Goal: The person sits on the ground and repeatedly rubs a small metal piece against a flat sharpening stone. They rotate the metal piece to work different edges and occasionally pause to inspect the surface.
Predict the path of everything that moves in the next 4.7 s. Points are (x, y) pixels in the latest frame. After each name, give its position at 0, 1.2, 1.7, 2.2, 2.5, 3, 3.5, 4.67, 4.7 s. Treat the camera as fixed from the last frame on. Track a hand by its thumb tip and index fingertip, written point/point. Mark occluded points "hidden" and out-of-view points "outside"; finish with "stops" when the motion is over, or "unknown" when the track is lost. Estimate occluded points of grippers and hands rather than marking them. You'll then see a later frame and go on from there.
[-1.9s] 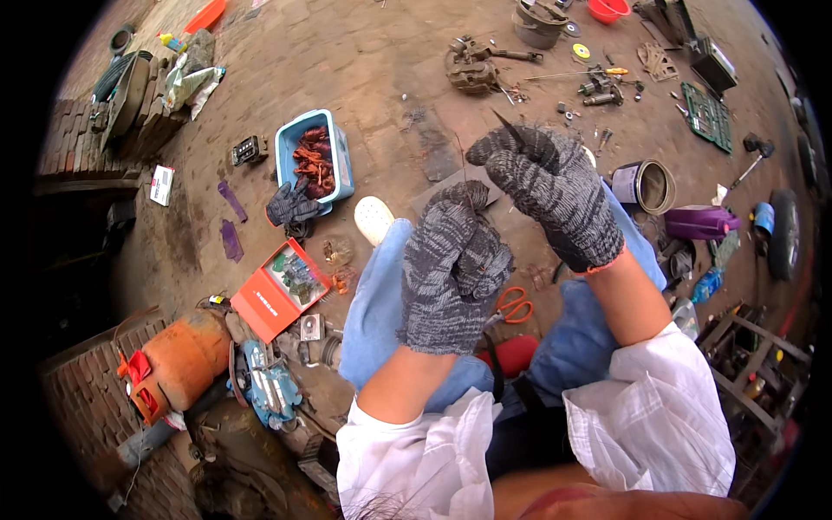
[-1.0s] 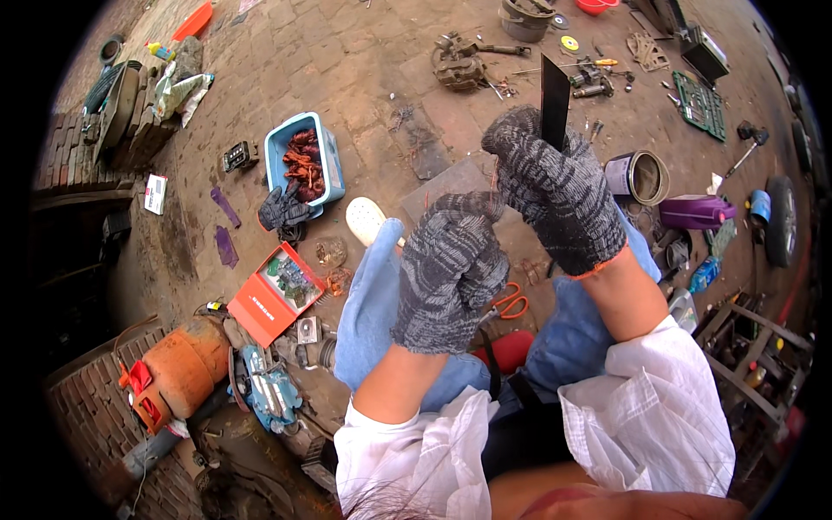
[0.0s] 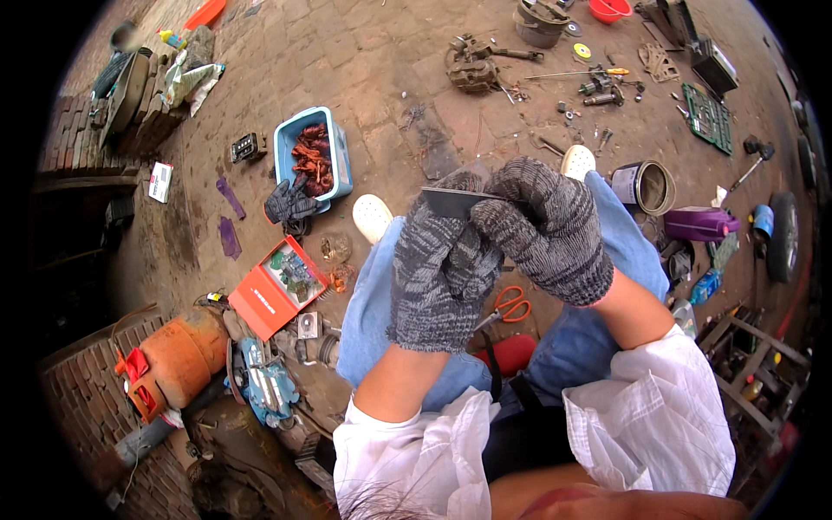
flat black metal blade: (458, 204) (447, 206) (538, 123) (590, 111) (590, 101) (587, 106) (602, 101) (520, 118) (512, 148)
thin copper wire: (465, 164) (475, 143) (506, 177) (517, 174) (519, 170) (518, 153) (515, 160) (480, 170) (476, 160)
left hand: (466, 215)/(468, 204) (482, 232)/(476, 206) (476, 219)/(494, 192) (469, 206)/(486, 192) (494, 209)/(488, 190) (486, 203)/(479, 171) (454, 194)/(456, 169) (469, 210)/(466, 189) (464, 211)/(463, 192)
right hand: (479, 218)/(488, 190) (479, 210)/(480, 202) (511, 165)/(500, 146) (540, 129)/(530, 127) (539, 118)/(531, 117) (544, 121)/(537, 122) (556, 109)/(550, 104) (500, 167)/(500, 149) (500, 171)/(504, 149)

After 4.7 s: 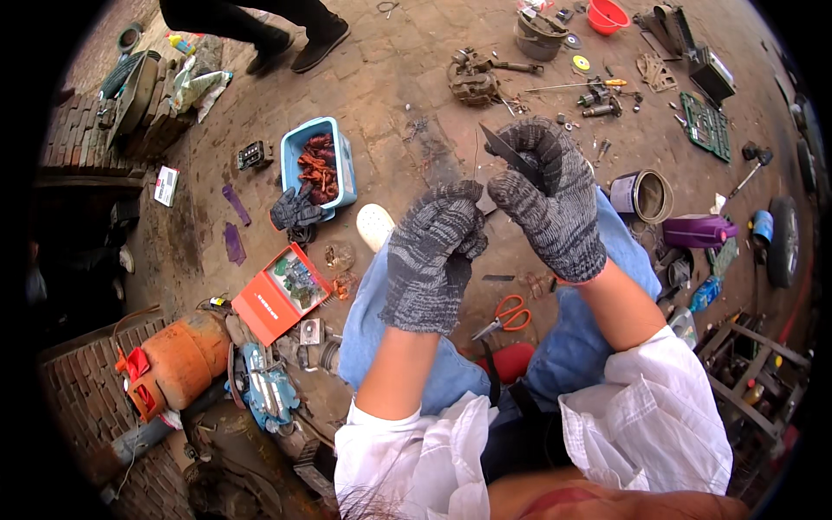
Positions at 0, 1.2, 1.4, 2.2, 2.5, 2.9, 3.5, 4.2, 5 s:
flat black metal blade: (508, 155) (467, 219) (479, 187) (532, 144) (528, 150) (544, 138) (508, 163) (538, 138) (535, 140)
thin copper wire: (474, 166) (471, 172) (474, 180) (486, 207) (492, 206) (501, 205) (477, 175) (487, 171) (486, 185)
left hand: (463, 214)/(463, 196) (453, 233)/(462, 208) (491, 254)/(495, 234) (477, 225)/(485, 222) (479, 226)/(486, 220) (488, 230)/(486, 213) (463, 218)/(479, 202) (489, 218)/(474, 194) (483, 222)/(475, 207)
right hand: (497, 176)/(501, 155) (477, 229)/(491, 203) (492, 199)/(505, 181) (502, 174)/(488, 176) (496, 184)/(484, 181) (507, 171)/(497, 148) (503, 186)/(506, 155) (508, 179)/(503, 164) (501, 184)/(498, 174)

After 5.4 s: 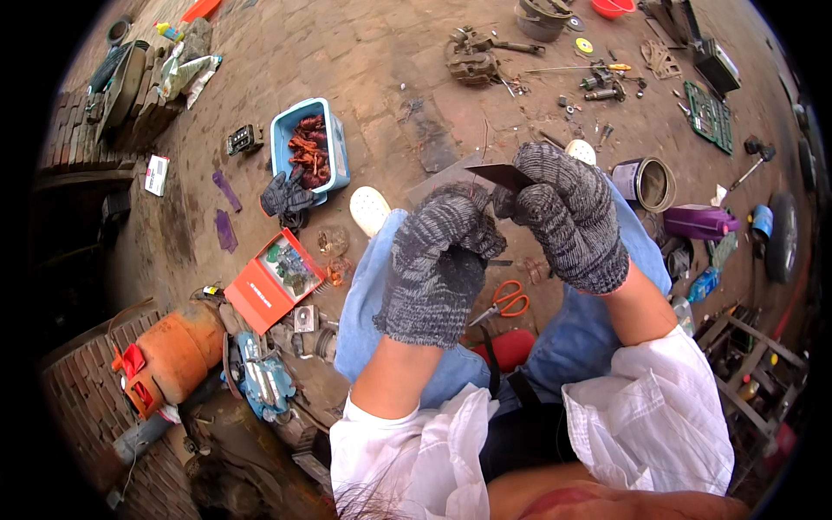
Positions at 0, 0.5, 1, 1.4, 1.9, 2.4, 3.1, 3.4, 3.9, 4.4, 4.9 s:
flat black metal blade: (499, 175) (475, 176) (473, 185) (480, 183) (484, 186) (469, 186) (470, 204) (471, 200) (490, 175) (516, 134) (561, 143)
thin copper wire: (486, 148) (506, 150) (506, 150) (510, 152) (468, 174) (427, 197) (432, 200) (435, 194) (460, 196) (488, 198) (477, 176)
left hand: (460, 205)/(463, 209) (478, 237)/(477, 216) (459, 220)/(459, 225) (479, 228)/(473, 230) (458, 225)/(462, 225) (457, 225)/(456, 229) (453, 231)/(483, 206) (477, 241)/(477, 223) (485, 253)/(486, 219) (484, 223)/(483, 204) (440, 221)/(448, 216)
right hand: (522, 196)/(511, 171) (505, 198)/(491, 197) (498, 213)/(487, 200) (498, 208)/(489, 204) (496, 214)/(486, 208) (492, 215)/(480, 210) (500, 217)/(490, 217) (504, 214)/(492, 207) (489, 215)/(481, 171) (492, 176)/(488, 151) (559, 176)/(528, 170)

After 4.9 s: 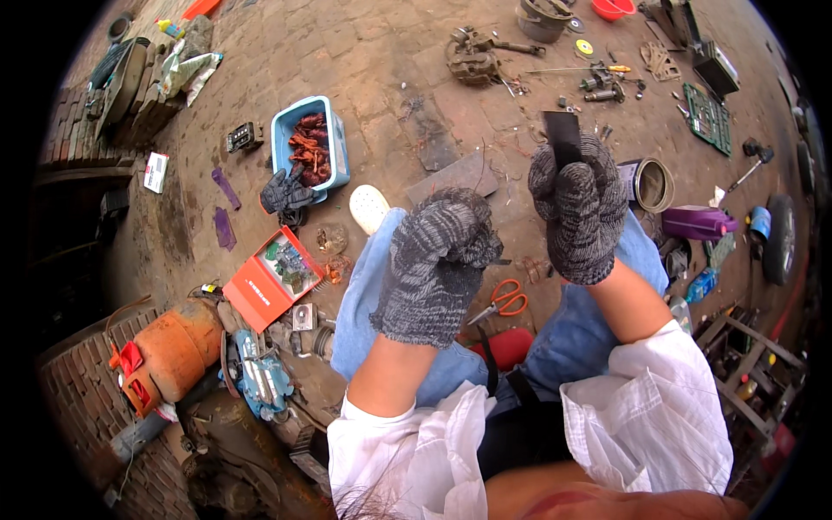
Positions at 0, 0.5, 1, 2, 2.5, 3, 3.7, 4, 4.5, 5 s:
flat black metal blade: (564, 140) (470, 194) (470, 203) (466, 190) (526, 156) (587, 122) (580, 135) (574, 143) (574, 130) (538, 124)
thin copper wire: (481, 172) (476, 167) (439, 191) (479, 169) (480, 186) (489, 196) (492, 180) (505, 193) (504, 184) (479, 143)
left hand: (444, 216)/(452, 211) (479, 226)/(479, 217) (470, 234)/(474, 229) (462, 230)/(469, 208) (483, 227)/(472, 211) (470, 220)/(461, 200) (447, 199)/(445, 167) (477, 214)/(491, 202) (482, 215)/(483, 192) (462, 208)/(454, 186)
right hand: (563, 172)/(532, 166) (498, 214)/(499, 201) (490, 216)/(493, 205) (490, 207)/(492, 200) (499, 188)/(485, 149) (517, 160)/(516, 148) (516, 170)/(517, 151) (508, 183)/(500, 144) (515, 161)/(512, 143) (529, 161)/(514, 144)

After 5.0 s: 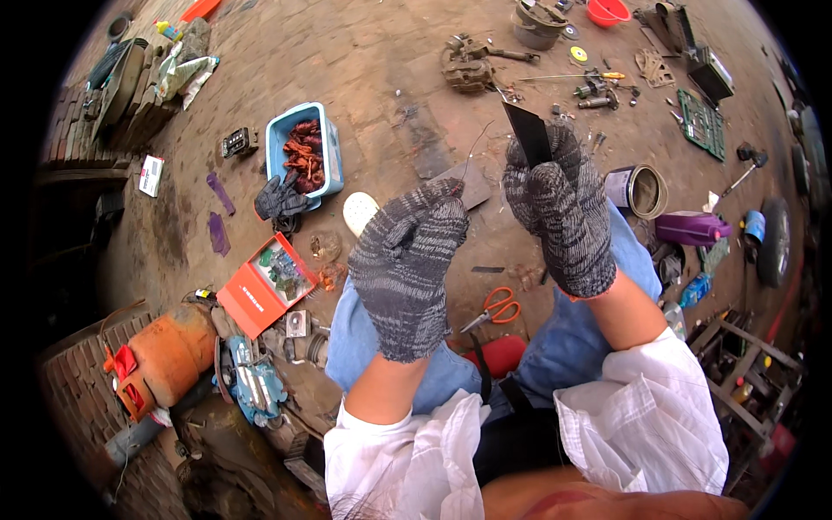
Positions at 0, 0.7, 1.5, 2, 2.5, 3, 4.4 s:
flat black metal blade: (529, 135) (474, 176) (462, 190) (470, 187) (467, 186) (486, 185) (473, 192)
thin copper wire: (471, 153) (469, 201) (464, 204) (461, 205) (468, 206) (476, 207) hidden
left hand: (453, 219)/(445, 197) (454, 222)/(439, 206) (442, 230)/(429, 216) (447, 226)/(436, 209) (454, 228)/(437, 214) (456, 228)/(445, 206) (457, 231)/(444, 216)
right hand: (520, 172)/(506, 155) (486, 215)/(479, 179) (463, 225)/(457, 227) (470, 216)/(459, 208) (471, 224)/(460, 211) (482, 218)/(468, 211) (474, 230)/(469, 218)

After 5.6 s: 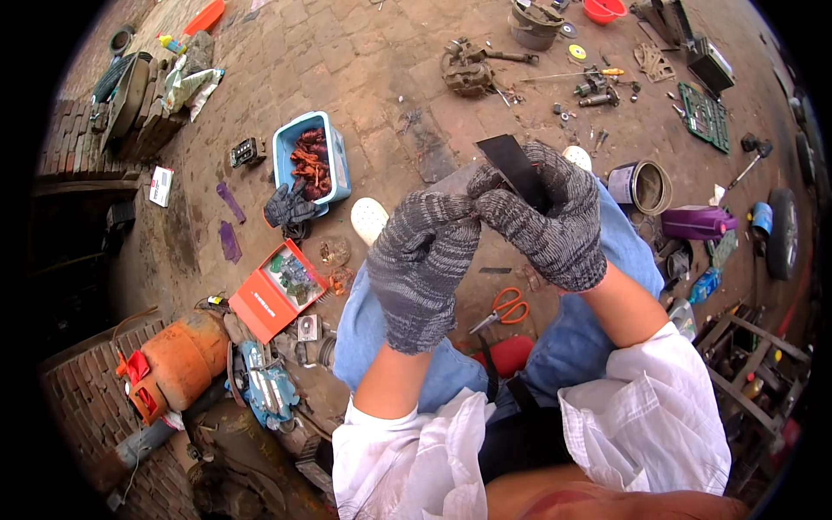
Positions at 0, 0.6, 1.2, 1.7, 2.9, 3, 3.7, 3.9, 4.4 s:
flat black metal blade: (516, 170) (515, 144) (526, 134) (537, 121) (451, 199) (452, 195) (450, 218) (447, 211) (454, 201)
thin copper wire: (473, 203) (479, 208) (485, 199) (465, 151) hidden hidden hidden hidden hidden
left hand: (463, 229)/(454, 211) (455, 222)/(464, 202) (474, 222)/(465, 189) (456, 226)/(457, 200) (451, 227)/(440, 225) (452, 227)/(442, 220) (465, 240)/(461, 194) (469, 240)/(467, 193) (479, 224)/(469, 178)
right hand: (480, 203)/(487, 172) (490, 186)/(486, 182) (500, 173)/(500, 164) (519, 157)/(515, 140) (471, 213)/(476, 193) (472, 206)/(477, 189) (476, 236)/(466, 206) (488, 228)/(478, 205) (490, 214)/(477, 190)

